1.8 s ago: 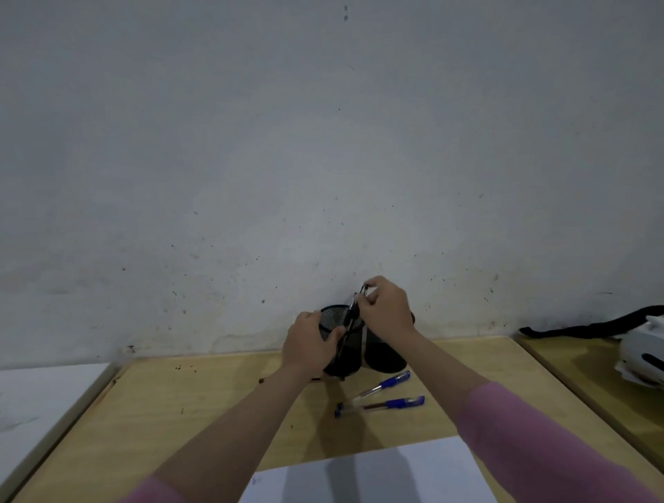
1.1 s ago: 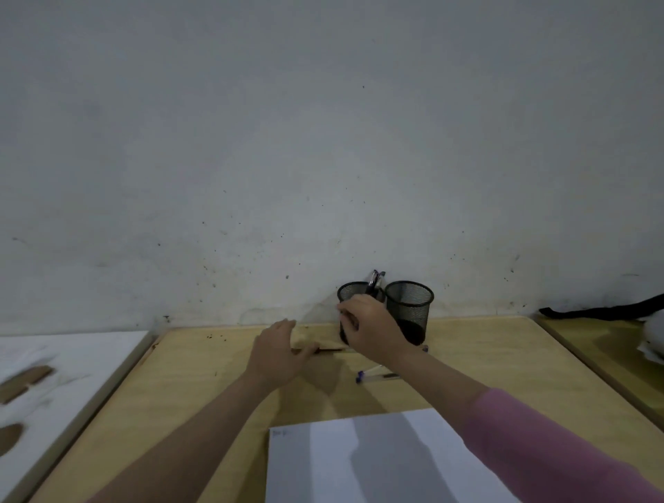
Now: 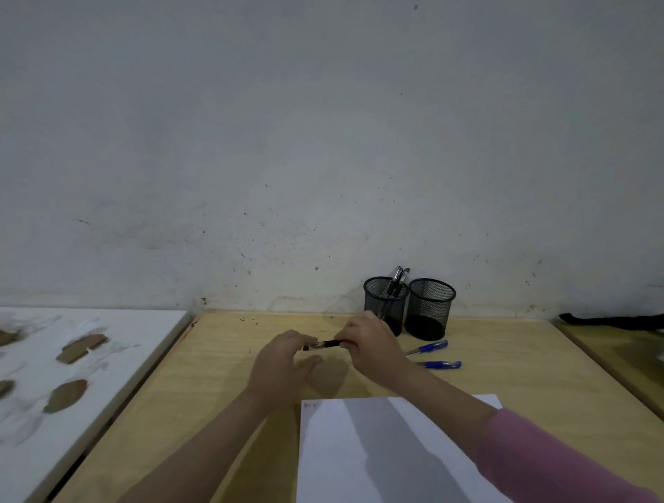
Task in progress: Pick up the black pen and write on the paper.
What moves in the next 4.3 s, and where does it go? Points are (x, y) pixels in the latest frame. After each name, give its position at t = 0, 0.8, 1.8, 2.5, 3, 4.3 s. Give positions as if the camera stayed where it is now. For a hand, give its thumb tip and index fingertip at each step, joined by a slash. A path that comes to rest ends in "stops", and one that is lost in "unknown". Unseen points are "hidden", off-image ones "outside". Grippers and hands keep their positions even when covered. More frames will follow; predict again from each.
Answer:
black pen: (340, 342) (377, 321) (399, 342) (360, 380) (357, 383) (363, 382)
black pen cap: (314, 345) (346, 341) (294, 380) stops
left hand: (323, 355)/(317, 341) (346, 340)/(344, 345) (294, 382)/(290, 367) (309, 446)/(307, 396) stops
right hand: (342, 338)/(333, 335) (362, 316)/(368, 336) (377, 338)/(386, 354) (333, 379)/(343, 386) (323, 378)/(342, 388) (339, 388)/(352, 389)

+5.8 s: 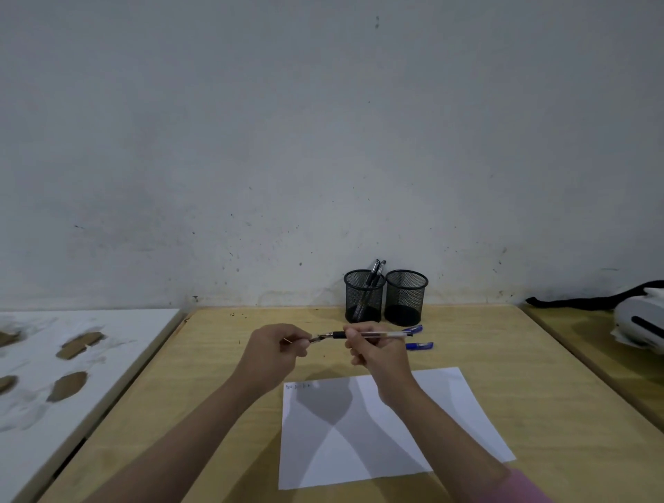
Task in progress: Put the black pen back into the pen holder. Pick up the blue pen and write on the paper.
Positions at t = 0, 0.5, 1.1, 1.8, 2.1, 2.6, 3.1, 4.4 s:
black pen: (364, 335) (381, 331) (368, 330) (390, 241) (379, 274) (376, 285) stops
black pen cap: (308, 340) (323, 337) (334, 328) (400, 223) (387, 260) (385, 266) stops
blue pen: (409, 346) (409, 346) (409, 346) (409, 346) (409, 346) (409, 346) (395, 346) (378, 299)
blue pen cap: (424, 345) (424, 345) (424, 345) (424, 345) (424, 345) (424, 345) hidden (340, 318)
left hand: (303, 341)/(312, 340) (323, 336)/(334, 339) (326, 326)/(332, 326) (359, 277)/(342, 264) (364, 282)/(349, 274) (349, 308)/(336, 292) (294, 365)/(287, 345) (348, 316)/(341, 324)
right hand: (346, 331)/(344, 331) (356, 334)/(352, 329) (352, 335)/(361, 324) (388, 235)/(401, 216) (383, 260)/(389, 257) (390, 300)/(390, 301) (411, 345)/(403, 341) (378, 299)/(382, 299)

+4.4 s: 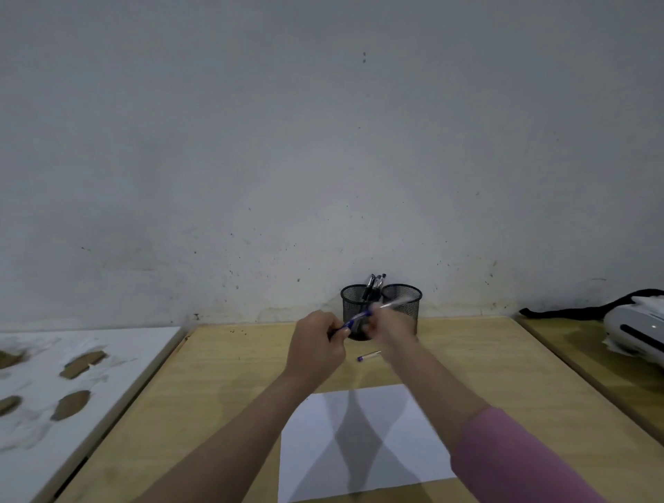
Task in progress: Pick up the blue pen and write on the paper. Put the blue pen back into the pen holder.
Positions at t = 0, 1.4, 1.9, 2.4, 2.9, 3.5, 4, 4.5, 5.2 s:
blue pen: (371, 312) (349, 371) (341, 371) (340, 372) (341, 373) (343, 373) (348, 372) (347, 369) (364, 350)
blue pen cap: (336, 331) (288, 379) (288, 379) (288, 379) (288, 379) (288, 379) (288, 379) (287, 377) (323, 350)
left hand: (343, 329)/(337, 336) (296, 420)/(293, 400) (296, 424)/(293, 406) (297, 423)/(292, 404) (297, 424)/(292, 402) (297, 423)/(293, 405) (298, 424)/(294, 402) (284, 380)/(287, 373) (316, 352)/(322, 345)
right hand: (372, 312)/(376, 312) (327, 372)/(335, 378) (320, 377)/(331, 379) (321, 383)/(332, 381) (322, 382)/(334, 381) (327, 382)/(337, 381) (330, 378)/(339, 380) (311, 363)/(332, 374) (339, 353)/(341, 349)

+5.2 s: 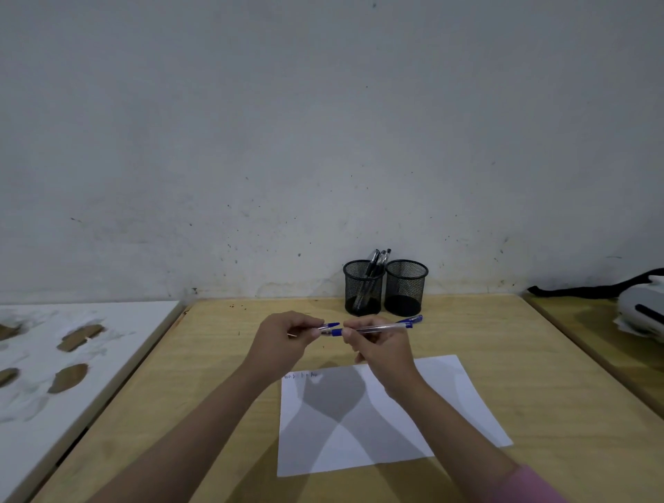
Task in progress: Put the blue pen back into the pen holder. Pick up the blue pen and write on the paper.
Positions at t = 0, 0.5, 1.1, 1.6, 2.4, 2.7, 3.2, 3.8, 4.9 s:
blue pen: (368, 329) (378, 324) (366, 313) (420, 284) (413, 280) (407, 278) stops
blue pen cap: (325, 328) (326, 327) (336, 309) (426, 254) (424, 258) (414, 257) stops
blue pen: (400, 323) (400, 323) (400, 323) (400, 323) (400, 323) (400, 323) (388, 330) (381, 292) (430, 305)
blue pen cap: (416, 319) (416, 319) (416, 319) (416, 319) (416, 319) (416, 319) (392, 317) (357, 314) (279, 340)
left hand: (317, 330)/(324, 323) (328, 329)/(337, 324) (339, 310)/(344, 303) (392, 278)/(386, 268) (401, 305)/(398, 268) (392, 298)/(390, 261) (296, 340)/(296, 323) (338, 323)/(333, 309) (277, 343)/(279, 343)
right hand: (342, 331)/(343, 327) (349, 330)/(351, 321) (355, 315)/(370, 326) (418, 269)/(427, 238) (425, 258)/(432, 248) (421, 282)/(419, 282) (399, 324)/(391, 322) (374, 298)/(377, 299) (422, 303)/(422, 307)

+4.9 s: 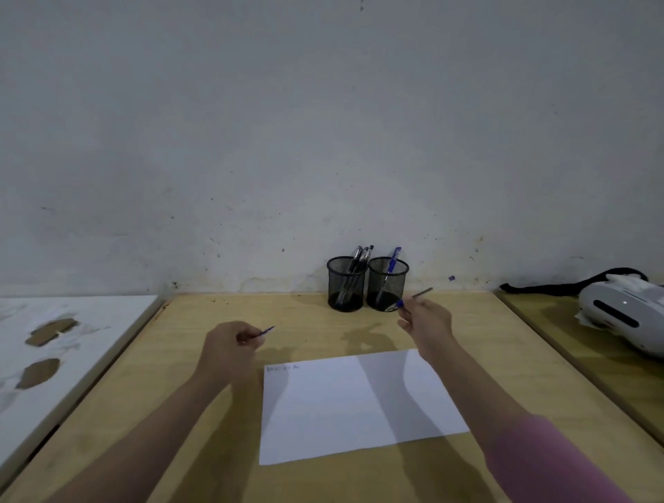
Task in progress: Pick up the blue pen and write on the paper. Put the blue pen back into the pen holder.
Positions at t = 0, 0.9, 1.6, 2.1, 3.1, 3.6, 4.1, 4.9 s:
blue pen: (410, 300) (341, 332) (335, 341) (332, 341) (338, 340) (348, 333) (338, 324) (353, 299)
blue pen cap: (262, 333) (251, 348) (251, 348) (251, 348) (251, 348) (252, 348) (285, 327) (315, 313)
left hand: (261, 336)/(262, 336) (278, 388)/(282, 368) (277, 402)/(279, 365) (277, 401)/(279, 365) (279, 402)/(281, 366) (249, 355)/(253, 336) (283, 330)/(287, 324) (316, 312)/(323, 310)
right hand: (402, 298)/(402, 302) (321, 337)/(322, 341) (310, 347)/(319, 349) (310, 352)/(321, 351) (317, 351)/(327, 350) (314, 319)/(333, 337) (312, 326)/(313, 322) (334, 304)/(331, 319)

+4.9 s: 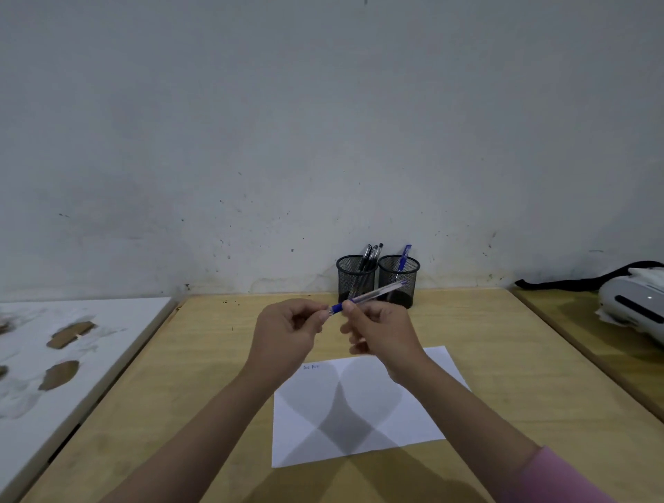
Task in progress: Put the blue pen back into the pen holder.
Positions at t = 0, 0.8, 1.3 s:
blue pen: (362, 299) (412, 277) (411, 248)
blue pen cap: (324, 313) (424, 247) (421, 230)
left hand: (325, 312)/(332, 310) (388, 276)/(381, 265) (393, 297)/(388, 262)
right hand: (343, 304)/(340, 319) (418, 262)/(424, 234) (418, 237)/(421, 226)

